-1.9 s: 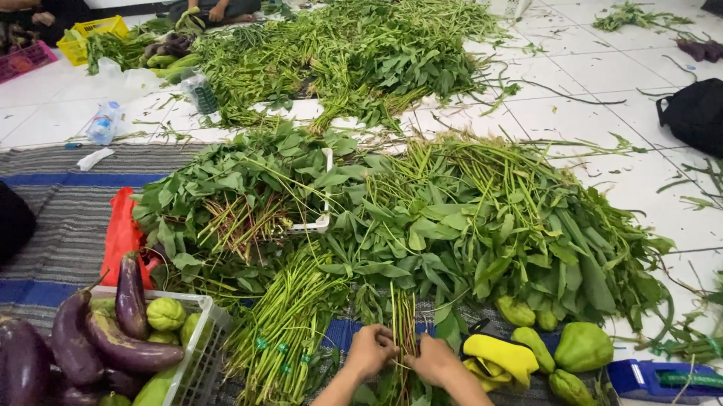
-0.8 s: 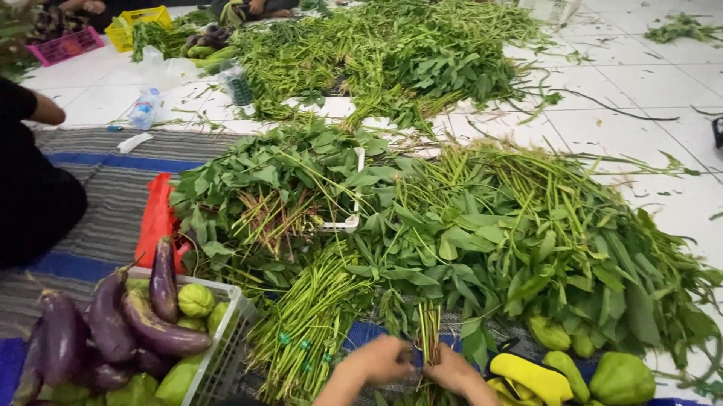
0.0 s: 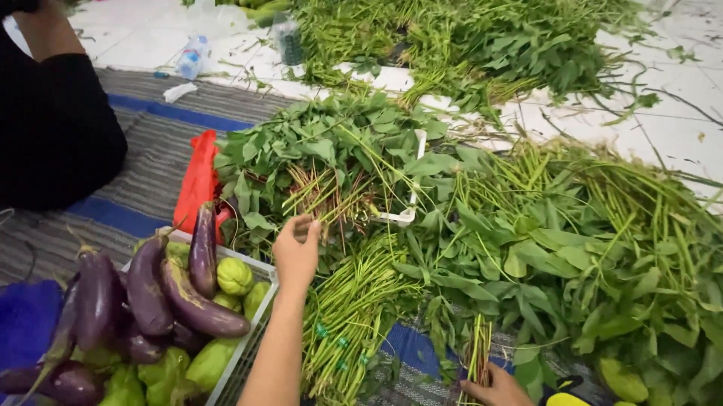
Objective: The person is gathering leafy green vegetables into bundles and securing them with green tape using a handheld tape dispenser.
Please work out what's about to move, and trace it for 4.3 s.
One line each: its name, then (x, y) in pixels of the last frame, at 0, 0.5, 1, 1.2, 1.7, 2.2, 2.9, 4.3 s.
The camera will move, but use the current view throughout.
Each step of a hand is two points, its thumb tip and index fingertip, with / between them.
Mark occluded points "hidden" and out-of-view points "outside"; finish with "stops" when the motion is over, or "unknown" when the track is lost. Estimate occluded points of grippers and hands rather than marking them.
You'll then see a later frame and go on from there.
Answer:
bundle of cassava leaves: (477, 374) (477, 374) (474, 375) (474, 378) (472, 379) (473, 379) (469, 386) outside
thick-stemmed leafy cassava sprig: hidden (324, 161) (343, 146) (325, 110) (346, 148) stops
small cassava leaf sprig: hidden hidden hidden hidden hidden (352, 167) (412, 190) outside
left hand: (317, 227)/(311, 221) (299, 204)/(299, 209) (302, 195)/(310, 206) (300, 198)/(306, 190) (317, 219)/(308, 203) (360, 217)/(356, 219) (393, 239)/(401, 228) (471, 384)/(455, 344)

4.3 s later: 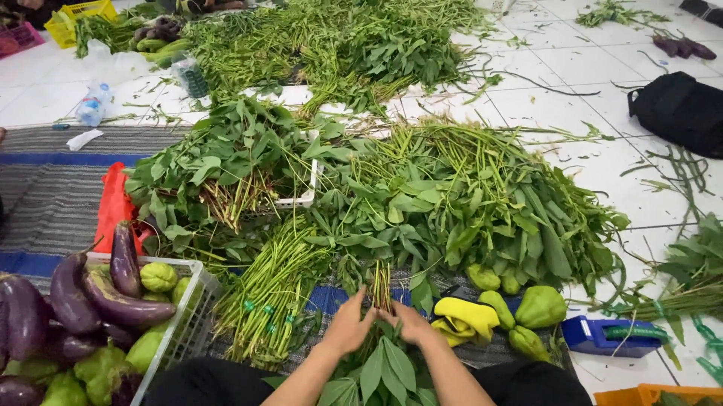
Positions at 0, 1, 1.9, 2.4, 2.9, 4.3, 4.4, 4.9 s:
bundle of cassava leaves: (382, 344) (379, 336) (368, 323) (348, 309) (340, 297) (346, 298) (347, 300) (354, 321)
thick-stemmed leafy cassava sprig: (238, 145) (238, 145) (238, 145) (238, 145) (242, 154) (210, 122) (214, 134) (245, 134)
small cassava leaf sprig: (381, 355) (377, 341) hidden hidden hidden hidden hidden hidden
left hand: (374, 308)/(362, 285) (365, 295)/(371, 292) (362, 321)/(361, 304) (225, 204)/(226, 197) (244, 208)/(248, 204) (238, 207)/(247, 196) (234, 203)/(241, 193) (302, 278)/(310, 271)
right hand: (378, 311)/(384, 308) (380, 307)/(391, 306) (378, 313)/(387, 317) (373, 315)/(379, 317) (373, 314)/(381, 322) (371, 316)/(387, 310) stops

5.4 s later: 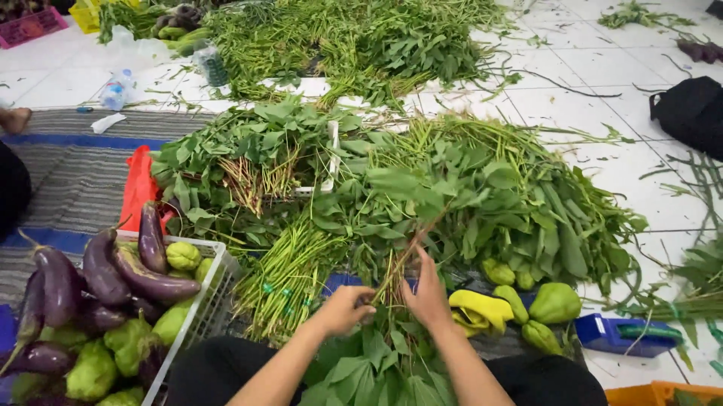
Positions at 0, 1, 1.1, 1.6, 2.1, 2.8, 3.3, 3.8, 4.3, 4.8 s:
bundle of cassava leaves: (384, 350) (384, 350) (384, 350) (384, 350) (399, 319) (402, 320) (401, 319) (403, 306) (416, 296) (409, 297)
thick-stemmed leafy cassava sprig: (407, 248) (420, 257) (413, 246) (403, 356) (332, 319) (304, 283) (378, 342) (384, 329) (379, 321) (402, 327)
left hand: (370, 311)/(376, 303) (380, 290)/(371, 277) (384, 290)/(365, 274) (401, 320)/(413, 312) (329, 256)/(348, 243) (285, 223)/(310, 240) (392, 325)/(374, 318) (389, 321)/(401, 301) (386, 298)/(388, 273) (396, 300)/(397, 305)
right hand: (405, 282)/(416, 245) (527, 247)/(505, 239) (513, 244)/(497, 240) (405, 275)/(410, 275) (403, 291)/(410, 287) (389, 302)/(405, 297) (400, 286)/(407, 295) (395, 286)/(394, 290) (412, 266)/(397, 277) (409, 274)/(409, 273)

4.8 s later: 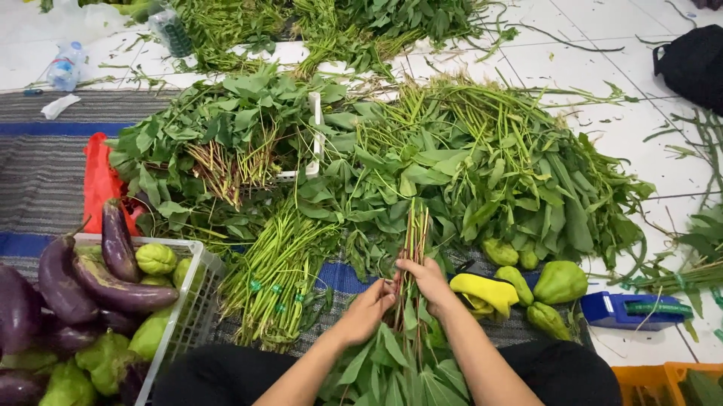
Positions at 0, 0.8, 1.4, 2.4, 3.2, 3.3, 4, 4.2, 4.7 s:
bundle of cassava leaves: (407, 321) (398, 325) (390, 306) (393, 303) (390, 322) (391, 333) (394, 349) (388, 341) (386, 329)
thin-stemmed cassava leaf sprig: hidden hidden (204, 125) (195, 108) (342, 198) (438, 284) (426, 313) (411, 350) (404, 351)
left hand: (390, 294)/(391, 298) (331, 278)/(328, 270) (235, 156)/(236, 154) (208, 170)/(209, 172) (352, 251)/(351, 245) (375, 285)/(376, 284) (362, 272)/(357, 252) (370, 269)/(375, 279) (375, 279)/(371, 281)
right hand: (403, 264)/(402, 262) (388, 267)/(413, 272) (391, 270)/(413, 271) (389, 269)/(411, 269) (390, 266)/(400, 271) (389, 269)/(401, 271) (395, 272)/(393, 260) (383, 287)/(387, 283) (394, 265)/(413, 256)

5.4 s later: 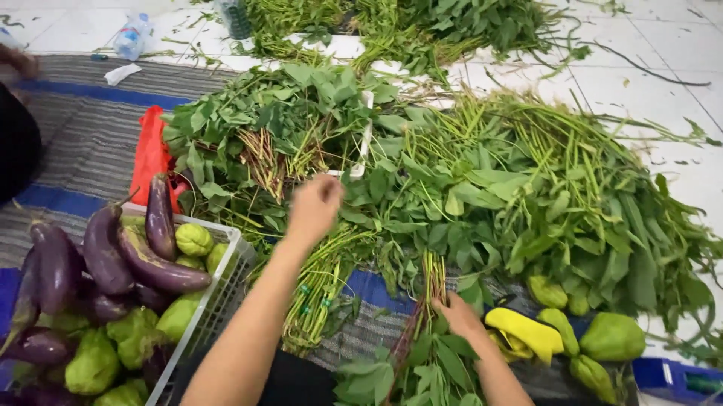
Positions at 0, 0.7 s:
bundle of cassava leaves: (427, 338) (434, 322)
left hand: (337, 192)/(341, 191) (300, 174)/(301, 174)

